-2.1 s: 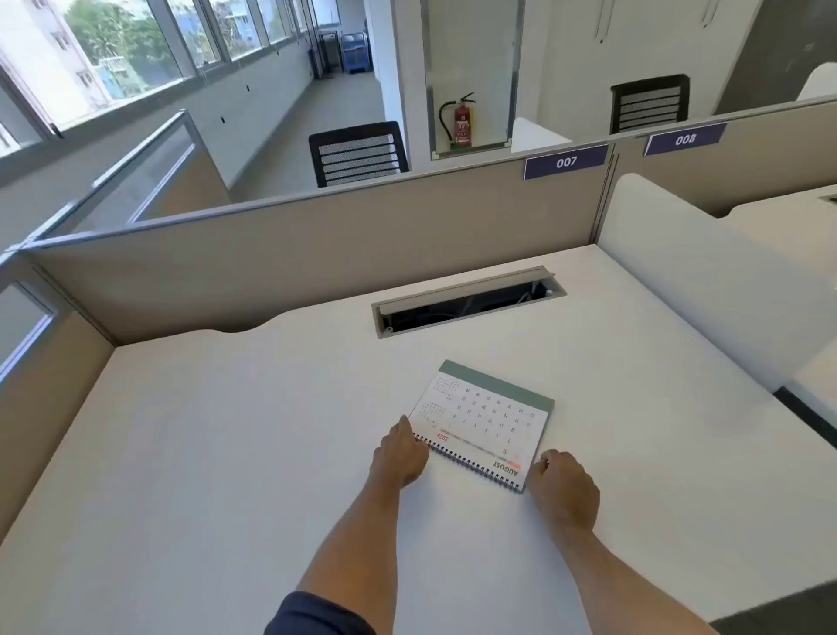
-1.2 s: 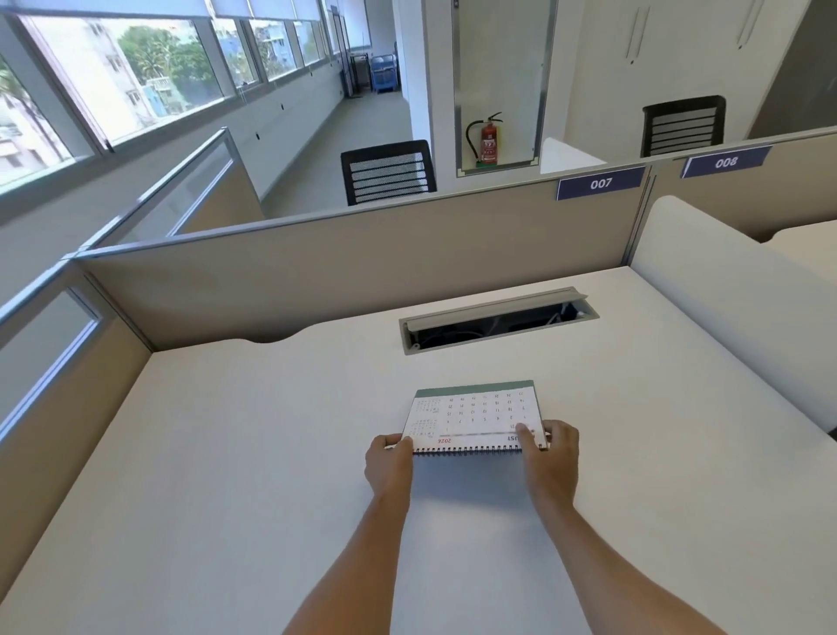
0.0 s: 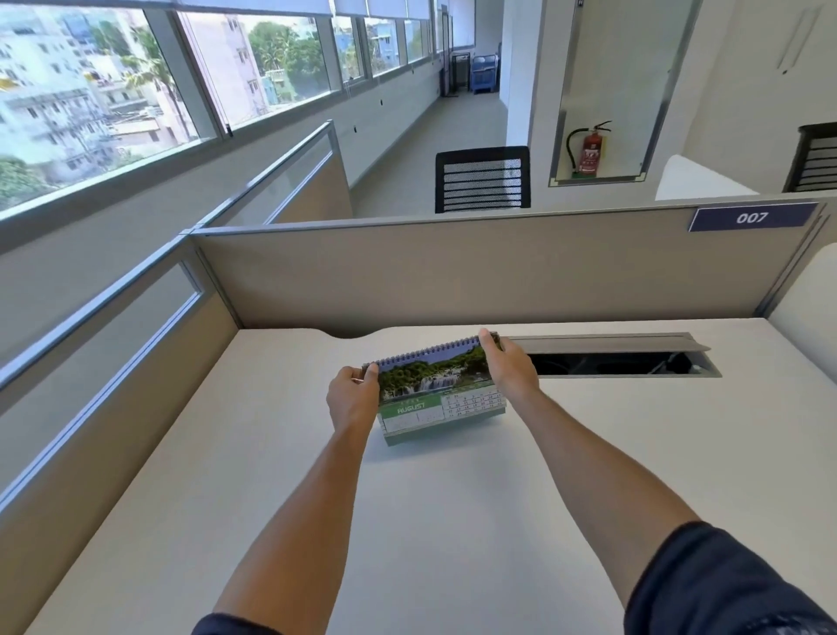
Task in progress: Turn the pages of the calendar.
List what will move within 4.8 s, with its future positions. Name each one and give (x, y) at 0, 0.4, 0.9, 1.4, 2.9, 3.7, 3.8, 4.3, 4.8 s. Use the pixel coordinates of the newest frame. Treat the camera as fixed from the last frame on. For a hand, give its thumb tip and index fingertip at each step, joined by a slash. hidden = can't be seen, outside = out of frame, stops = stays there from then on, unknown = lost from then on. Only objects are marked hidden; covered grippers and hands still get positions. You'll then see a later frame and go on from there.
spiral-bound desk calendar: (437, 390) (430, 374) (427, 368) (428, 366) (423, 368) (425, 369) (425, 369) (425, 369) (429, 374)
left hand: (369, 365)/(368, 380) (364, 351)/(366, 363) (373, 365)/(370, 372) (380, 360)/(371, 364) (377, 361)/(367, 359) (378, 360)/(370, 360) (378, 361)/(369, 361) (377, 362)/(376, 363) (353, 349)/(371, 359)
right hand: (484, 328)/(494, 340) (475, 322)/(484, 341) (478, 352)/(487, 347) (483, 317)/(479, 335) (462, 311)/(476, 328) (468, 329)/(470, 303) (474, 333)/(468, 301) (490, 335)/(478, 330) (484, 336)/(484, 330)

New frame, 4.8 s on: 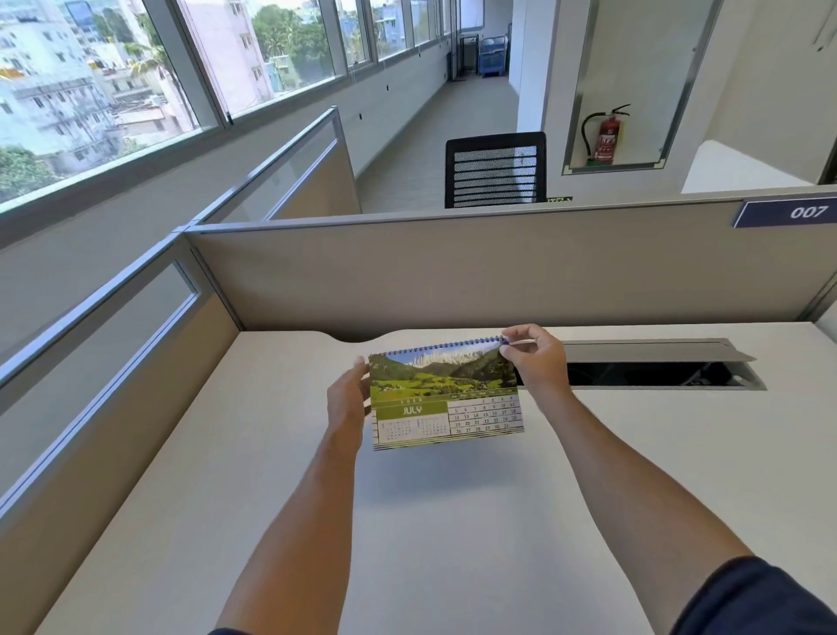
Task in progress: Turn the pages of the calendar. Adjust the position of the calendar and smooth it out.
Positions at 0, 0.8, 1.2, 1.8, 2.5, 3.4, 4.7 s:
left hand: (360, 363)/(379, 372) (380, 371)/(370, 360) (380, 374)/(371, 364) (371, 357)/(385, 369) (351, 353)/(381, 368) (374, 374)/(366, 351) (381, 407)/(389, 350)
right hand: (505, 348)/(505, 341) (501, 323)/(523, 351) (501, 331)/(499, 346) (500, 329)/(494, 322) (518, 343)/(501, 335) (508, 352)/(505, 332) (506, 359)/(481, 337)

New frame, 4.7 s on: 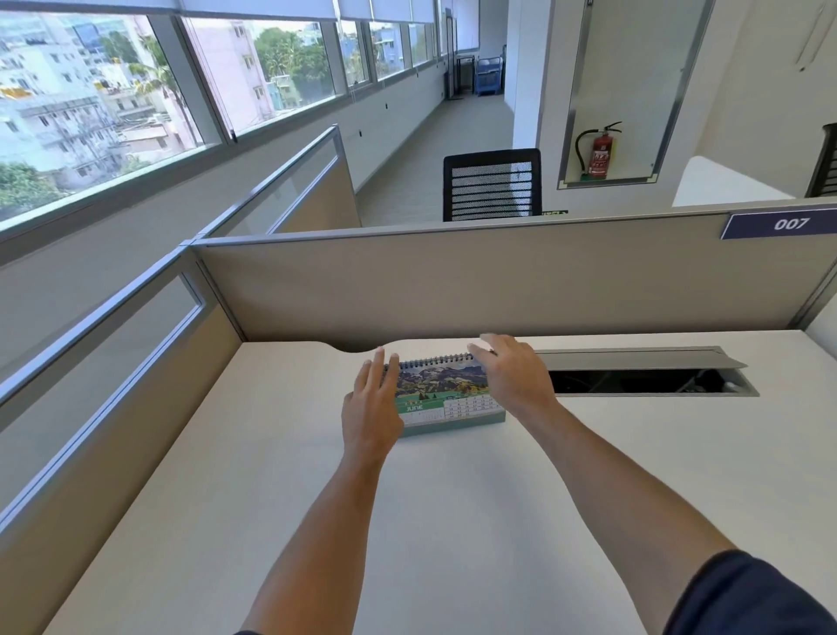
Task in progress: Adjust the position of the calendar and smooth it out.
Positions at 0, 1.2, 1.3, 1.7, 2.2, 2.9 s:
left hand: (383, 415)/(390, 359) (390, 381)/(369, 357) (383, 369)/(367, 355) (367, 350)/(381, 366) (364, 358)/(361, 356) (389, 398)/(378, 356)
right hand: (504, 367)/(480, 346) (497, 357)/(513, 339) (495, 346)/(502, 353) (496, 329)/(491, 349) (500, 332)/(501, 346) (499, 370)/(499, 332)

